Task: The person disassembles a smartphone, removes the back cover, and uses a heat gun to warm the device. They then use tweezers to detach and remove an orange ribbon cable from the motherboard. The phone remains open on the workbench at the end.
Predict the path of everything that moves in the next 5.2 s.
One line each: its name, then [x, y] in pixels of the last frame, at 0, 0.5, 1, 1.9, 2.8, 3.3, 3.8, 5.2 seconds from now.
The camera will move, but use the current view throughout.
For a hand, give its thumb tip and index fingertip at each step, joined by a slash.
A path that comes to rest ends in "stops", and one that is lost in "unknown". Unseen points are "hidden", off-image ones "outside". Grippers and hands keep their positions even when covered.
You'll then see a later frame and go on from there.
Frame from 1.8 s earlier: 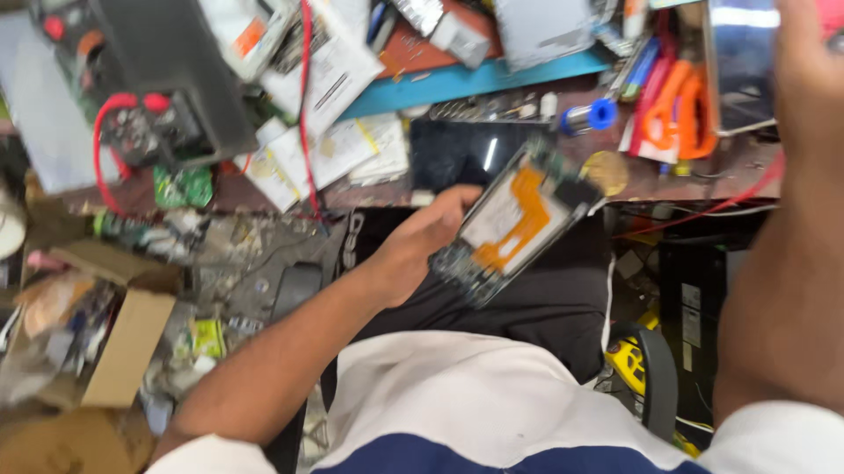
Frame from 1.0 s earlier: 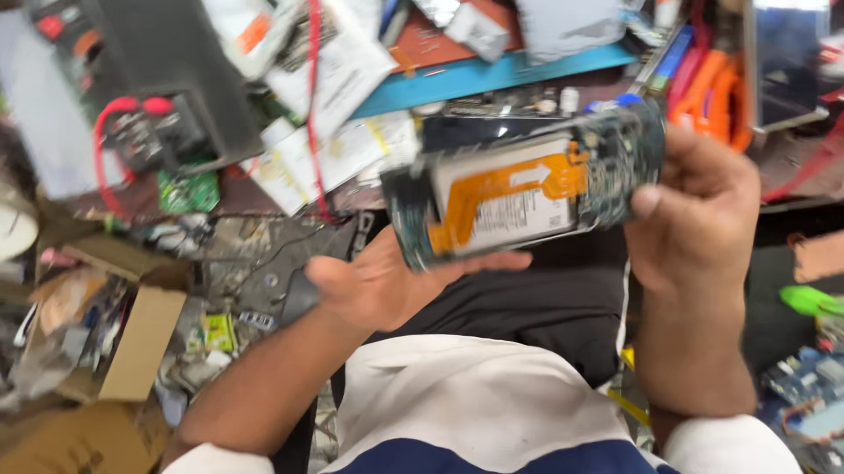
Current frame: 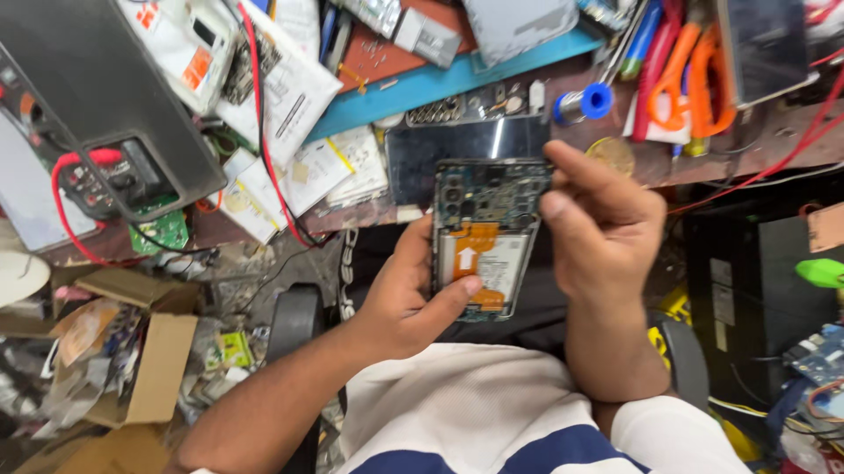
opened smartphone with exposed battery and board: [488, 237] [414, 246] [406, 236] [411, 237] [425, 243] [428, 245] [491, 219] [458, 227]
orange ribbon cable: [466, 261] [410, 255] [401, 253] [404, 254] [419, 260] [422, 262] [473, 256] [457, 250]
left hand: [469, 282]/[463, 215] [419, 274]/[408, 214] [410, 266]/[399, 200] [416, 266]/[407, 204] [426, 272]/[422, 221] [430, 274]/[423, 224] [478, 287]/[461, 209] [454, 271]/[449, 227]
right hand: [551, 200]/[565, 156] [481, 224]/[483, 180] [477, 217]/[478, 176] [489, 214]/[503, 143] outside outside [576, 301]/[609, 295] [660, 410]/[646, 398]

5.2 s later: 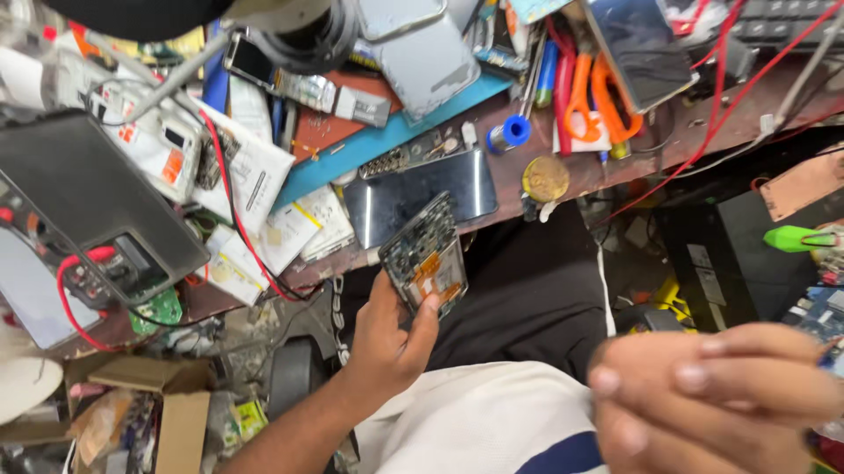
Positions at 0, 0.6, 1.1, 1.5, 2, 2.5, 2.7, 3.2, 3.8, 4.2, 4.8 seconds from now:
opened smartphone with exposed battery and board: [426, 259] [416, 246] [414, 256] [418, 257] [399, 247] [419, 256] [473, 242] [464, 256] [463, 248] [462, 257] [472, 291]
orange ribbon cable: [429, 280] [413, 264] [411, 276] [415, 275] [396, 261] [410, 268] [460, 264] [457, 270] [454, 261] [455, 268] [464, 310]
left hand: [429, 301]/[417, 261] [419, 281]/[407, 238] [415, 288]/[402, 241] [418, 294]/[406, 249] [401, 281]/[383, 231] [401, 279]/[370, 241] [442, 290]/[421, 288] [428, 284]/[413, 278] [429, 272]/[421, 268] [432, 271]/[415, 274] [417, 289]/[395, 274]
right hand: [598, 393]/[588, 385] outside/[570, 444] outside/[618, 396] [593, 400]/[601, 352] [480, 310]/[507, 232] [429, 271]/[418, 255] [475, 272]/[460, 252] [468, 285]/[463, 255] [465, 276]/[460, 249] [475, 279]/[462, 254] [508, 291]/[455, 271]

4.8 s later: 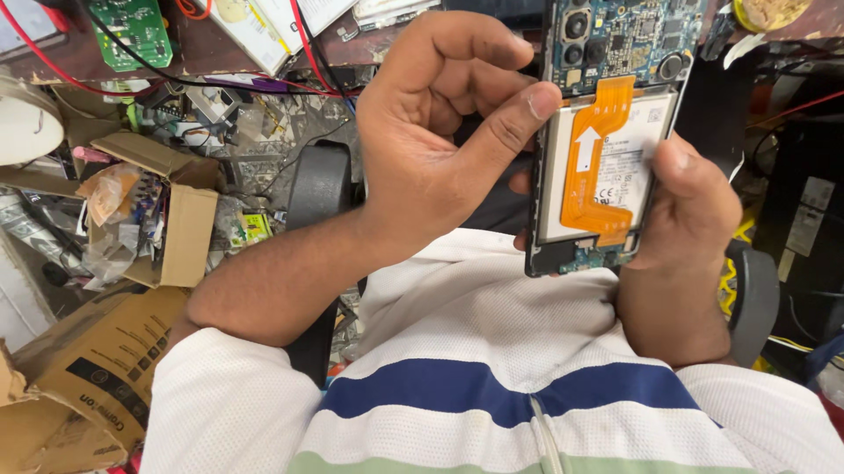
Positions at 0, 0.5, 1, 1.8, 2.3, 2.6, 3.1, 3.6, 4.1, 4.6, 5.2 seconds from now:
opened smartphone with exposed battery and board: [611, 132] [611, 144] [604, 169] [600, 156] [601, 154] [599, 155] [592, 156] [593, 154] [605, 148] stops
orange ribbon cable: [584, 158] [592, 179] [582, 173] [572, 172] [570, 172] [568, 172] [567, 172] [566, 171] [565, 175] stops
left hand: [538, 100]/[510, 65] [541, 137]/[509, 102] [529, 106]/[506, 71] [523, 110]/[493, 89] [527, 108]/[501, 88] [526, 110]/[504, 83] [522, 112]/[498, 103] [526, 116]/[502, 95] [537, 119]/[513, 103] [538, 124]/[515, 111] [535, 125]/[511, 115]
right hand: [665, 147]/[568, 105] [672, 156]/[562, 136] [675, 175]/[562, 126] [665, 187]/[553, 148] [659, 258]/[576, 162] [653, 268]/[567, 172] [625, 257]/[559, 131] [618, 248]/[567, 132] [612, 256]/[567, 150] [613, 261]/[573, 157] [610, 257]/[566, 162]

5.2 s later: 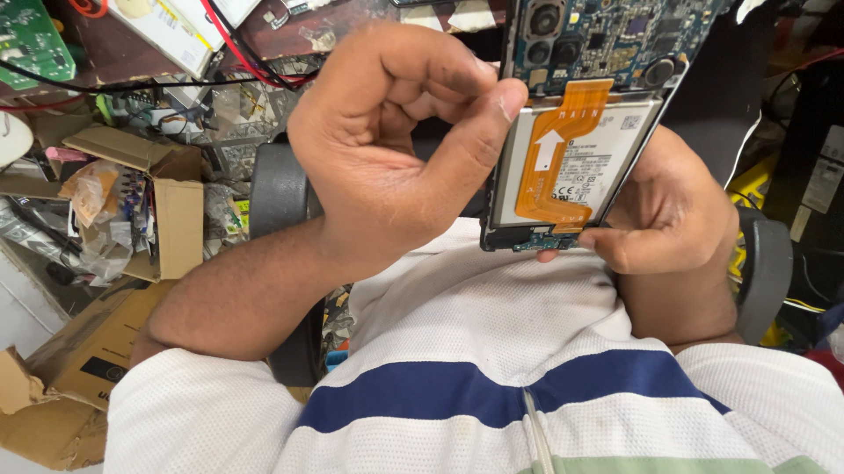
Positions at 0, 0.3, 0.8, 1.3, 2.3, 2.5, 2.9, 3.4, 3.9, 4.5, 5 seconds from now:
opened smartphone with exposed battery and board: [589, 112] [595, 108] [579, 111] [569, 107] [584, 91] [581, 99] [593, 96] [577, 106] [564, 117] [577, 121] [632, 119]
orange ribbon cable: [545, 155] [551, 155] [547, 148] [541, 142] [561, 88] [550, 97] hidden hidden hidden hidden hidden
left hand: [498, 97]/[466, 87] [502, 103]/[472, 91] [497, 101]/[473, 89] [496, 100]/[469, 89] [537, 105]/[511, 88] [507, 114]/[528, 79] [498, 105]/[527, 90] [512, 95]/[543, 86] [518, 108]/[535, 99] [519, 114]/[534, 105] [535, 160]/[561, 136]
right hand: [601, 235]/[546, 132] [607, 229]/[551, 130] [596, 216]/[540, 135] [587, 209]/[540, 120] [570, 197]/[535, 91] [566, 205]/[535, 105] [558, 210]/[544, 140] [570, 195]/[564, 131] [576, 207]/[560, 132] [583, 213]/[567, 149] [601, 244]/[577, 150]

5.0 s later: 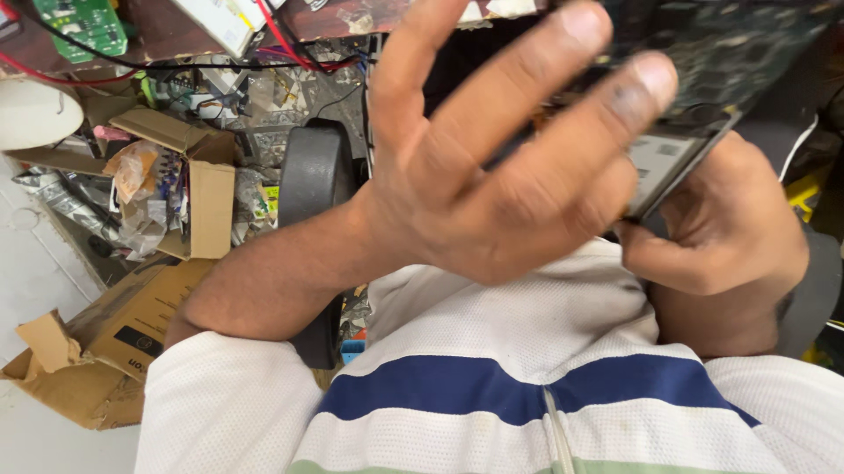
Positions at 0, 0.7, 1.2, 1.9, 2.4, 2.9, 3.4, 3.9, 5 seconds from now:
opened smartphone with exposed battery and board: [679, 112] [665, 129] [670, 120] [592, 52] outside outside outside stops
orange ribbon cable: hidden [624, 245] [604, 281] [532, 73] outside outside outside stops
left hand: [579, 149]/[608, 125] [571, 266]/[604, 288] [571, 330]/[603, 389] [579, 174]/outside [526, 91]/outside outside outside outside [461, 8]/[475, 12]
right hand: [636, 242]/[618, 144] [644, 244]/[603, 118] [680, 235]/[625, 104] [521, 245]/[529, 93] [586, 76]/[549, 53] outside outside outside [565, 110]/[569, 38]

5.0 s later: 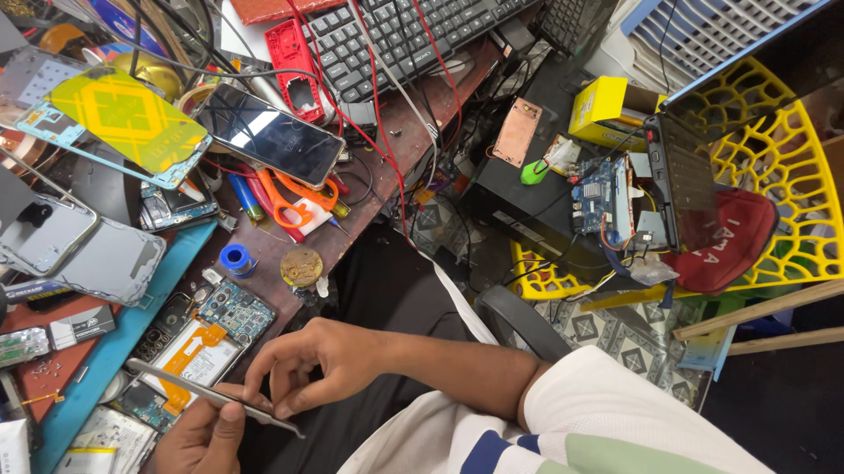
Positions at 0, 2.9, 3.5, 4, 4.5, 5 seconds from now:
orange ribbon cable: [185, 355] [185, 355] [185, 355] [191, 350] [199, 348] [200, 345]
metal tweezers: [214, 396] [154, 397] [144, 393] [170, 375] [162, 381] [159, 380]
black soldering iron: hidden [385, 282] [297, 265] [310, 269] [307, 273] [298, 275]
left hand: [233, 404]/[248, 393] [202, 359]/[170, 362] [188, 356]/[164, 365] [206, 344]/[183, 346] [206, 348]/[183, 353] [199, 345]/[179, 353]
right hand: [290, 410]/[257, 392] [299, 312]/[337, 278] [262, 350]/[284, 330] [259, 354]/[291, 347] [255, 358]/[288, 350] [272, 361]/[288, 339]

